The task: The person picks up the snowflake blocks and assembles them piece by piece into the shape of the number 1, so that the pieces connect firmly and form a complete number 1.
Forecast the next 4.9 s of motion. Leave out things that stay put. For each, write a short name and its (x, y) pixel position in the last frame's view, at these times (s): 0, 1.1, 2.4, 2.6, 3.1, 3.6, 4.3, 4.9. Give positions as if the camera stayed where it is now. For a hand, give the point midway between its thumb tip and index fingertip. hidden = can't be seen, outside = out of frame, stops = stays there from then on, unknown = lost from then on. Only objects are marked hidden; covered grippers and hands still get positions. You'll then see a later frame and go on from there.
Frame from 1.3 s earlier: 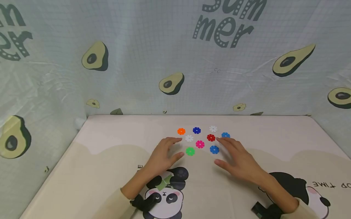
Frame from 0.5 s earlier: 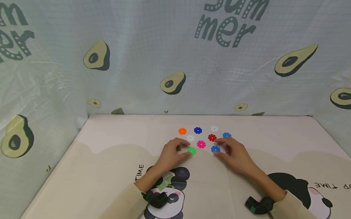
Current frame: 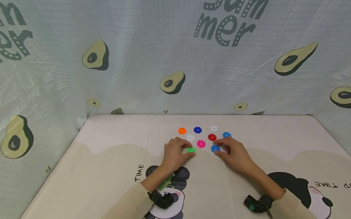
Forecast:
green snowflake block: (191, 150) (192, 153) (191, 153) (191, 156) (192, 157) (192, 158) (193, 160) (193, 161)
light blue snowflake block: (216, 148) (216, 150) (202, 152) (201, 153) (201, 154) (200, 156) (200, 158) (200, 160)
left hand: (191, 150) (190, 152) (188, 152) (188, 155) (188, 156) (189, 157) (189, 160) (190, 162)
right hand: (212, 149) (214, 150) (199, 150) (198, 151) (198, 152) (197, 154) (198, 156) (198, 157)

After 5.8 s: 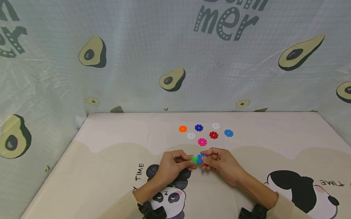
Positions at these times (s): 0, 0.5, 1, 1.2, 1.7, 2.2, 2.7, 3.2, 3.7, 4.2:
right hand: (199, 157) (199, 158) (199, 159) (198, 160) (198, 159) (198, 156) (197, 157) (197, 158) (198, 157) (204, 147)

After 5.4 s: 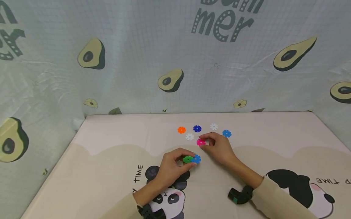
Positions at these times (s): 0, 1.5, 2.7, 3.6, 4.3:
pink snowflake block: (201, 142) (204, 142) (204, 151) (204, 153) (203, 156)
right hand: (199, 142) (202, 140) (204, 151) (201, 153) (199, 158)

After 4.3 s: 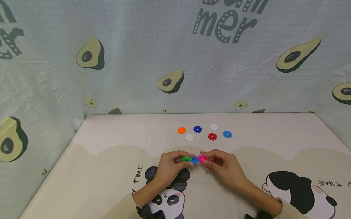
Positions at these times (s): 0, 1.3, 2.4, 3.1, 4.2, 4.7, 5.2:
right hand: (199, 160) (199, 160) (200, 158) (205, 153) (226, 133) stops

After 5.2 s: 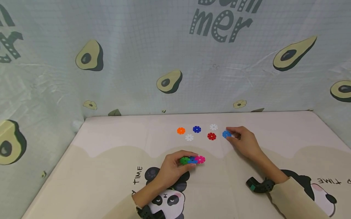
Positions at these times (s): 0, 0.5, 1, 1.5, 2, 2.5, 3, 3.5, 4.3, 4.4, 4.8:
light blue snowflake block: (192, 161) (191, 158) (190, 156) (188, 154) (189, 154) (190, 156) stops
pink snowflake block: (200, 159) (199, 157) (197, 153) (195, 152) (196, 152) (197, 154) (197, 155) (198, 158) (198, 157) stops
light blue snowflake block: (227, 134) (227, 134) (224, 134) (215, 140) (208, 149) (206, 152) (205, 155) stops
left hand: (194, 161) (193, 158) (191, 155) (191, 153) (191, 153) (192, 155) (192, 157) stops
right hand: (226, 133) (224, 134) (221, 133) (212, 139) (206, 147) (204, 151) (204, 154) (202, 156) (202, 156) (202, 155) (203, 152)

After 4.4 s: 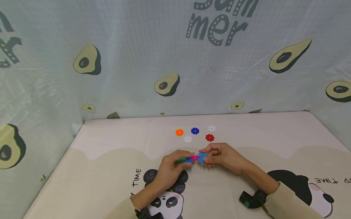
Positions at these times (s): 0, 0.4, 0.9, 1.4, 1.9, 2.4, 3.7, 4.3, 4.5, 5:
green snowflake block: (180, 161) (180, 160) (177, 161) (176, 163) (175, 163) (175, 163) (174, 163) (174, 162) stops
light blue snowflake block: (188, 161) (188, 160) (185, 161) (182, 164) (180, 164) (180, 164) (179, 163) (179, 163) (179, 163) (177, 161)
pink snowflake block: (195, 158) (195, 157) (191, 159) (189, 161) (187, 162) (187, 161) (187, 160) (186, 160) (186, 160) (184, 158)
light blue snowflake block: (202, 158) (202, 156) (198, 159) (196, 161) (195, 162) (195, 161) (194, 160) (194, 160) (194, 160) (191, 157)
right hand: (200, 156) (201, 153) (198, 155) (195, 157) (194, 158) (196, 156) (207, 138) stops

